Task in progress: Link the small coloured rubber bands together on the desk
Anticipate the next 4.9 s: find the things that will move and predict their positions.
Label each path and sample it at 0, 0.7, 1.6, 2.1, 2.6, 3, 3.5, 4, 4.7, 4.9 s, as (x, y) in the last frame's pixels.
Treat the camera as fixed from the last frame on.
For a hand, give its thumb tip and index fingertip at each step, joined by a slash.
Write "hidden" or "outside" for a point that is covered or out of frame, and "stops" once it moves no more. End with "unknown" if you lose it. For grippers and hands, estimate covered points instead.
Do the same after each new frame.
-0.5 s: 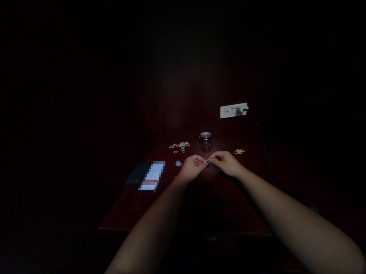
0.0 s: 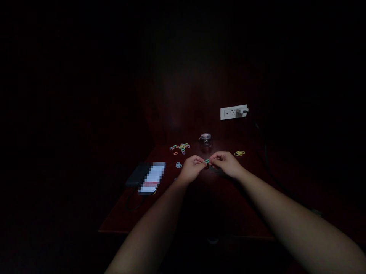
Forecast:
left hand: (208, 164)/(204, 163) (210, 163)/(205, 163) (210, 162)/(205, 162) (209, 163)/(204, 161) (210, 168)/(204, 160) (210, 170)/(205, 161) (212, 171)/(205, 165) (209, 165)/(204, 161) stops
right hand: (209, 160)/(209, 162) (209, 159)/(209, 162) (208, 159)/(209, 161) (207, 160)/(208, 161) (208, 161)/(208, 164) (212, 154)/(215, 158) (213, 155)/(215, 158) (207, 163)/(207, 164) stops

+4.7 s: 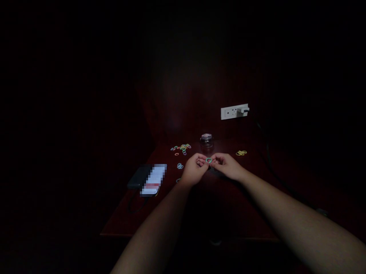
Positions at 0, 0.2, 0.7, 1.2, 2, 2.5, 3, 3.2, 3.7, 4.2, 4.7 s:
left hand: (209, 163)/(208, 161) (210, 163)/(207, 161) (209, 161)/(206, 160) (209, 162)/(206, 161) (208, 161)/(207, 161) (209, 162)/(208, 161) (210, 162)/(208, 162) (211, 162)/(208, 156) (208, 160)/(209, 163) (208, 161)/(207, 160) (199, 156)/(200, 153)

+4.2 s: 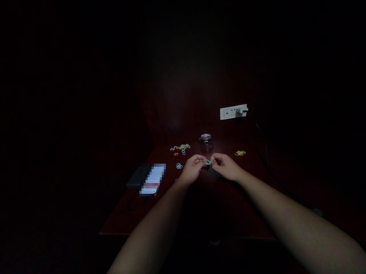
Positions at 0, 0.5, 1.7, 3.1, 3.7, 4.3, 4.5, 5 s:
left hand: (207, 161)/(206, 160) (198, 155)/(199, 153) (203, 159)/(205, 158) (208, 170)/(203, 165) (207, 173)/(207, 165) (207, 167)/(206, 166) (210, 163)/(206, 163) (210, 162)/(207, 162)

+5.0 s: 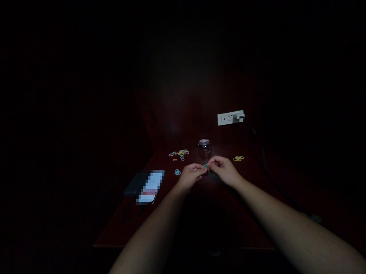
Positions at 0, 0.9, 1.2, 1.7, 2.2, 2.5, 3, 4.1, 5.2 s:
green rubber band: (205, 166) (206, 166) (205, 167) (206, 171) (211, 171) (212, 171) hidden (213, 172) (208, 171)
left hand: (209, 169)/(205, 169) (209, 169)/(208, 169) (208, 168)/(208, 171) (210, 174)/(209, 177) (214, 178)/(211, 181) (215, 179)/(212, 182) (214, 178)/(215, 179) (215, 178)/(213, 180) (211, 176)/(209, 178)
right hand: (208, 166)/(209, 167) (208, 167)/(209, 167) (207, 167)/(208, 169) (207, 169)/(208, 171) (210, 162)/(212, 165) (211, 160)/(214, 164) (206, 174)/(214, 177) (211, 163)/(219, 172) (208, 170)/(216, 175)

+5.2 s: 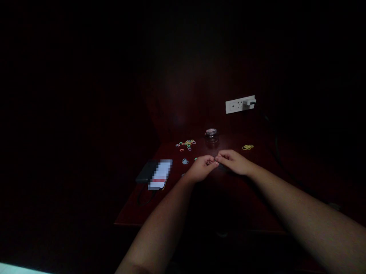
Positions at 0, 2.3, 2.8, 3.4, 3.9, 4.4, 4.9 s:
green rubber band: (216, 159) (196, 159) stops
purple rubber band: (189, 149) (189, 149) (189, 149) (189, 149) (212, 161) (215, 171) (218, 174)
left hand: (219, 164)/(216, 166) (193, 160)/(193, 159) (185, 149)/(185, 149) (188, 152)/(190, 151) (212, 161)/(208, 158) (213, 171)/(210, 167) (216, 176)/(216, 170)

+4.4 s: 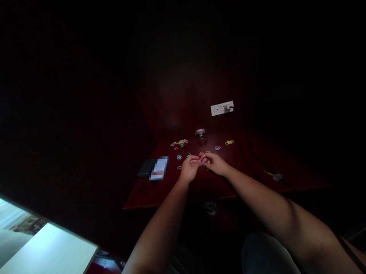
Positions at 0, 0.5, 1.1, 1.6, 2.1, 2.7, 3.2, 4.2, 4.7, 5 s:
left hand: (201, 162)/(199, 159) (203, 166)/(203, 161) (202, 163)/(203, 164) (202, 163)/(204, 164) (203, 164)/(203, 163) (204, 166)/(205, 164) (205, 167)/(205, 167) (202, 163)/(202, 164) (198, 160)/(199, 160) (202, 163)/(203, 163)
right hand: (201, 164)/(201, 161) (203, 162)/(204, 165) (203, 161)/(206, 164) (204, 160)/(208, 163) (203, 165)/(206, 164) (203, 164)/(209, 164) (206, 163)/(210, 164) (203, 167)/(207, 167) stops

